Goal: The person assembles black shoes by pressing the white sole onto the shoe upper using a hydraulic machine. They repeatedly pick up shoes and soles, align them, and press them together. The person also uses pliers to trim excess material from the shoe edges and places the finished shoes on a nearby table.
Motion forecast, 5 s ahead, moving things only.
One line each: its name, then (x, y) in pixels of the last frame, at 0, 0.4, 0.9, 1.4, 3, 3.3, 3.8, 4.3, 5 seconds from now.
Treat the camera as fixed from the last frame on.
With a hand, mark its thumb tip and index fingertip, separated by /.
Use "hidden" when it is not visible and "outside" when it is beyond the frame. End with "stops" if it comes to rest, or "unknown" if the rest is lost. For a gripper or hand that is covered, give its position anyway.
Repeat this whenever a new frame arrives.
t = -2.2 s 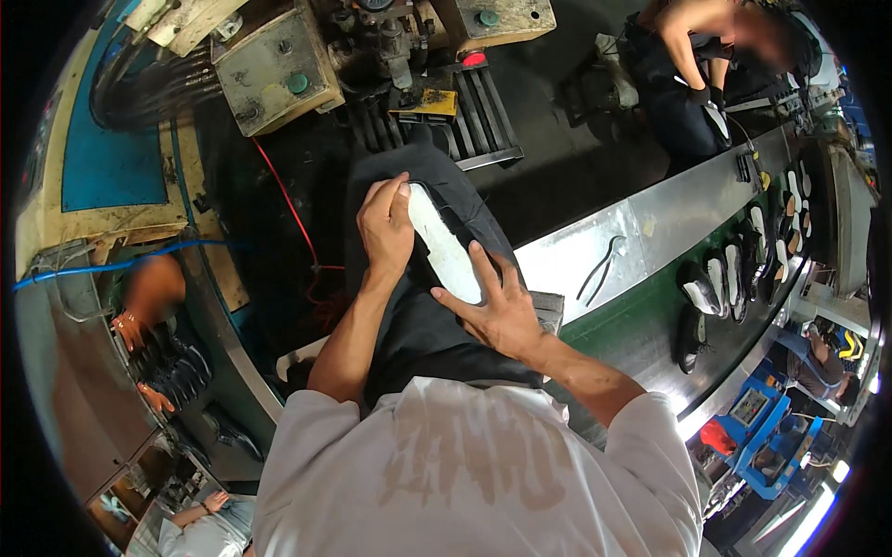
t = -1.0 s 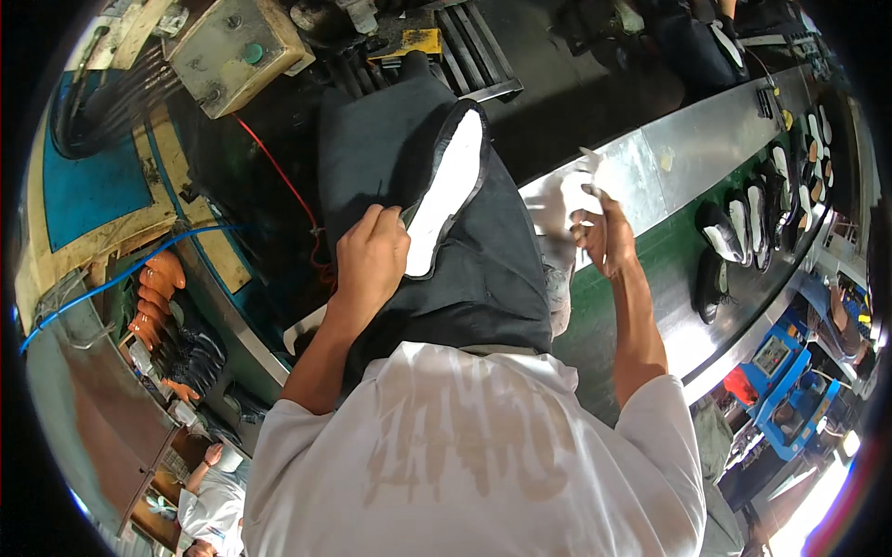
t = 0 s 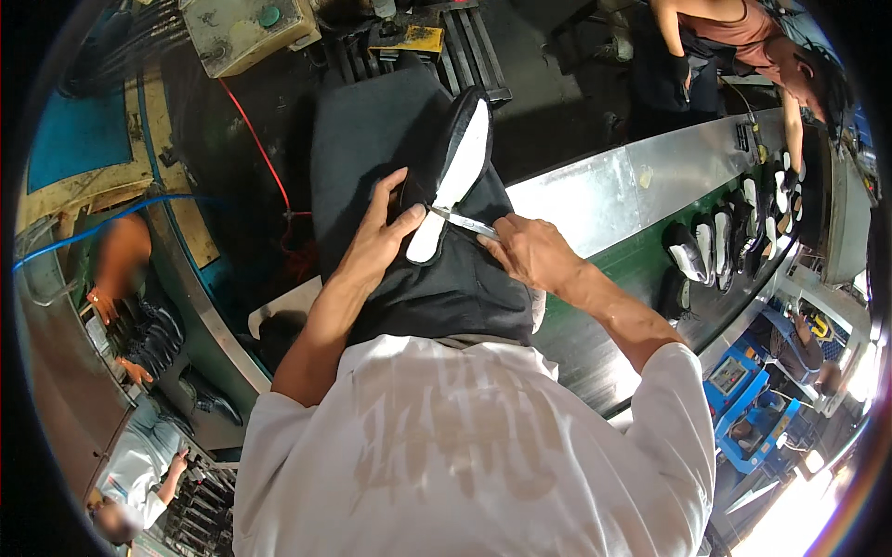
black shoe with white insole: (452, 174) (444, 182) (452, 186) (365, 186) outside outside hidden outside hidden
black shoe with white insole: hidden hidden hidden hidden outside (220, 92) (261, 84) (304, 18) (191, 257)
metal pliers: (461, 220) (459, 208) (548, 235) hidden hidden hidden hidden (559, 254) (559, 254)
left hand: (423, 209)/(404, 177) (420, 223)/(399, 178) (402, 237)/(414, 163) (288, 141)/(290, 116) outside (183, 114)/(206, 84) (235, 109)/(245, 82) (283, 41)/(285, 23) (210, 266)/(173, 277)
right hand: (487, 246)/(507, 241) (478, 237)/(500, 236) (555, 260)/(566, 248) (382, 190)/(411, 178) outside outside unknown

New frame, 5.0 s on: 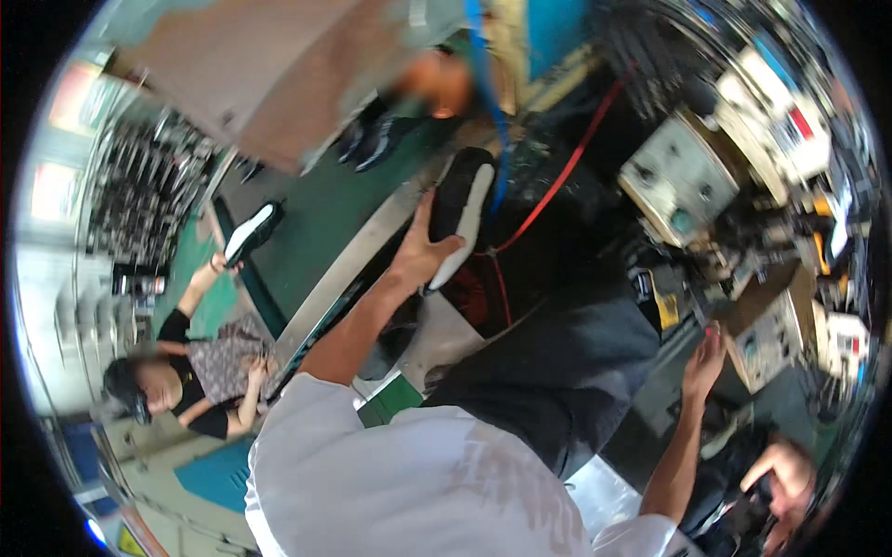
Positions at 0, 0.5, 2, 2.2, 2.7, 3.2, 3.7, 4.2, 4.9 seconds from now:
black shoe with white insole: (460, 212) (320, 225) hidden hidden hidden hidden hidden hidden hidden
black shoe with white insole: hidden hidden (517, 545) (495, 533) (601, 505) (593, 442) (588, 445) (579, 446) (591, 422)
left hand: (461, 240)/(429, 187) (328, 264)/(325, 227) (637, 370)/(639, 372) (607, 440)/(608, 444) (643, 509)/(683, 486) (630, 401)/(644, 388) (635, 407)/(642, 401) (623, 407)/(637, 404) (626, 362)/(631, 358)
right hand: (701, 342)/(712, 323) (681, 409)/(683, 403) (517, 548)/outside (516, 549)/(504, 555) (625, 506)/(627, 472) (624, 427)/(641, 417) (606, 424)/(634, 419) (622, 451)/(618, 414) (536, 443)/(593, 432)

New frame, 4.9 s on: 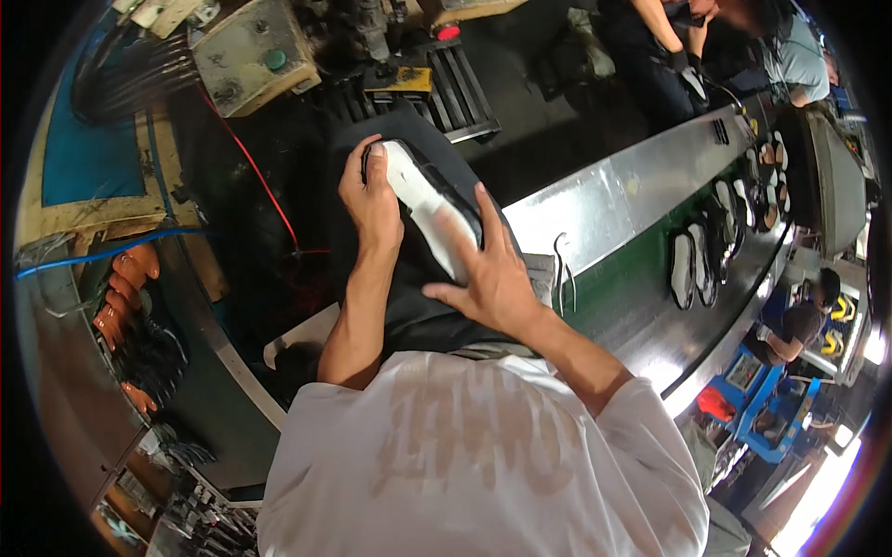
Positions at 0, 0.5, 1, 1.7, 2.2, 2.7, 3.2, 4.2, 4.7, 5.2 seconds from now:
black shoe with white insole: hidden outside outside (271, 181) (318, 163) (328, 98) (309, 147) (206, 424) hidden hidden
black shoe with white insole: (428, 209) (434, 163) outside hidden hidden hidden hidden hidden hidden hidden
left hand: (378, 149)/(384, 140) (394, 127)/(395, 120) outside (220, 177)/(287, 154) (271, 151)/(328, 147) (291, 82)/(341, 89) (273, 140)/(315, 126) (227, 419)/(216, 413) (325, 242)/(328, 222) (422, 229)/(445, 217)
right hand: (440, 281)/(438, 211) (460, 252)/(436, 213) (452, 8)/outside outside outside outside (273, 68)/(300, 60) (479, 81)/(478, 83) (603, 244)/(599, 244) (524, 404)/(526, 407)

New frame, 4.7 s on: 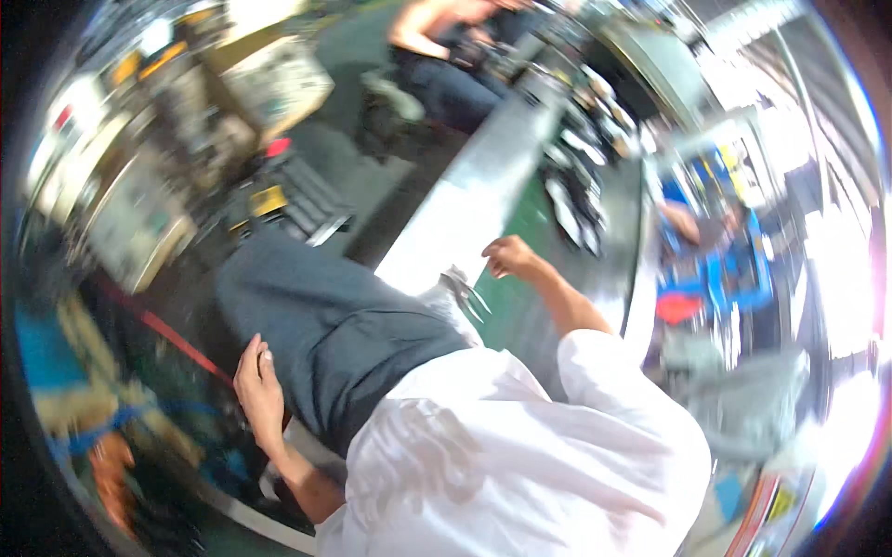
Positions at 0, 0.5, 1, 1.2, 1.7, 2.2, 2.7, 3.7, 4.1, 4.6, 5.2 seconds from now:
black shoe with white insole: (563, 209) (563, 209) (574, 200) (578, 207) (551, 270) (351, 264) (342, 297) (325, 265) (320, 264) (342, 257) (325, 241)
left hand: (264, 360)/(259, 344) (335, 317)/(348, 299) (269, 326)/(272, 321) (275, 309)/(278, 303) (382, 258)/(388, 243) (302, 208)/(303, 198) (291, 236)/(287, 226) (286, 236)/(290, 227) (286, 252)/(279, 237) (293, 254)/(302, 239) (307, 247)/(292, 246)
right hand: (487, 254)/(484, 258) (514, 425)/(518, 426) (564, 242)/(581, 248) (549, 242)/(561, 252) (517, 297)/(528, 302) (356, 295)/(361, 255) (320, 250)/(314, 223) (367, 324)/(331, 310) (366, 326)/(334, 311) (343, 224)/(325, 235) (366, 321)/(337, 269)

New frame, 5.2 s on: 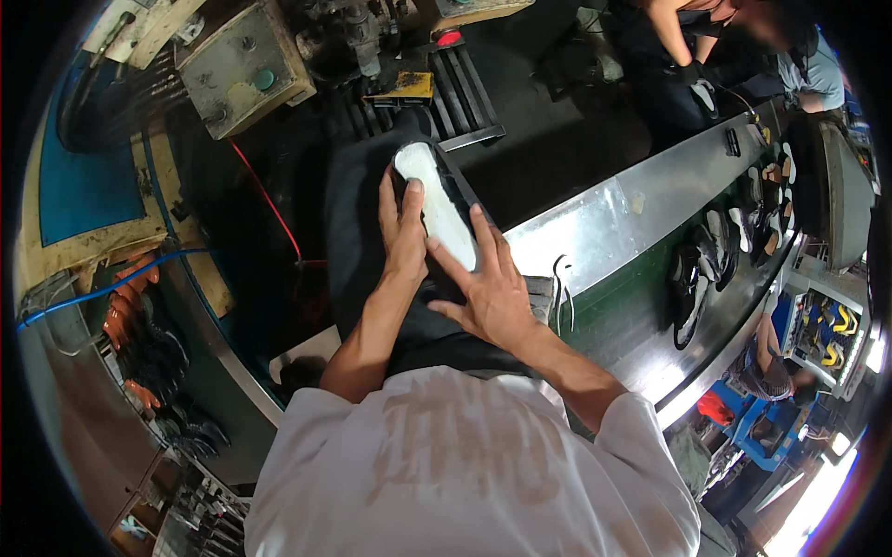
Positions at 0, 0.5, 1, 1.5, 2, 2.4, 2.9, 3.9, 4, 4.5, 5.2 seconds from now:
black shoe with white insole: hidden outside (169, 53) (237, 140) (283, 55) (273, 68) (254, 253) (202, 407) (202, 407) hidden hidden
black shoe with white insole: (438, 209) (511, 63) outside outside outside stops
left hand: (419, 181)/(404, 164) outside (167, 136)/(247, 90) (245, 189)/(260, 156) (311, 129)/(267, 89) (284, 124)/(286, 99) (288, 248)/(271, 227) (241, 387)/(234, 386) (241, 383)/(235, 382) (360, 242)/(367, 222) (488, 265)/(495, 261)
right hand: (446, 289)/(442, 227) (509, 176)/(495, 109) outside outside outside outside (280, 160)/(298, 150) (522, 143)/(520, 137) (534, 154)/(531, 148) (583, 364)/(575, 364) (690, 334)/(697, 334)

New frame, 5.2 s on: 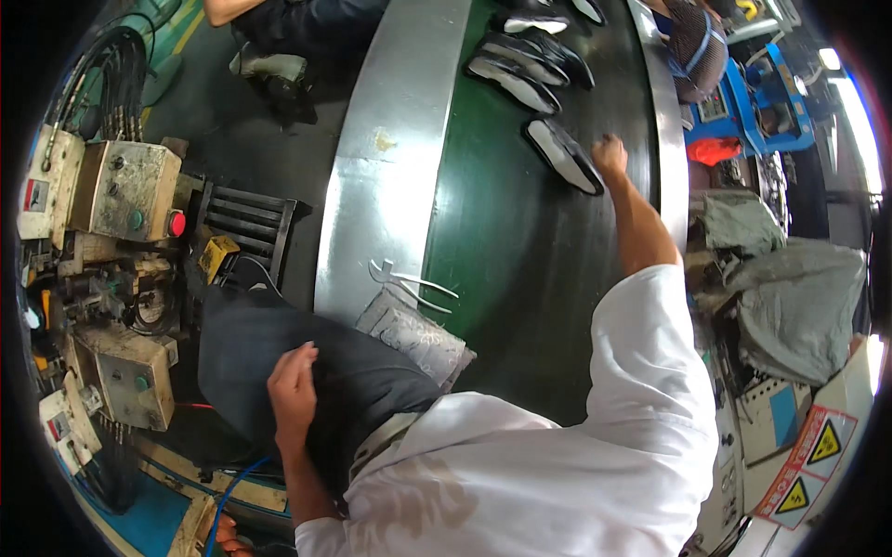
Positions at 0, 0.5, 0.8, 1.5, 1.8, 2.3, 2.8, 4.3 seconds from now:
black shoe with white insole: (563, 156) (563, 156) (563, 156) (555, 219) (496, 145) (200, 438) (217, 460) (203, 413)
black shoe with white insole: (513, 82) (487, 87) (503, 117) (533, 108) stops
left hand: (305, 358)/(309, 347) (249, 449)/(248, 436) (239, 407)/(239, 394) (256, 421)/(257, 408) (243, 403)/(243, 387) (184, 348)/(173, 334) (212, 385)/(203, 369) (217, 366)/(211, 353)
right hand: (595, 141)/(604, 132) (496, 98)/(509, 72) (494, 124)/(524, 115) (546, 222)/(576, 213) (495, 153)/(518, 132) (272, 387)/(264, 325) (238, 396)/(213, 353) (318, 396)/(271, 398)

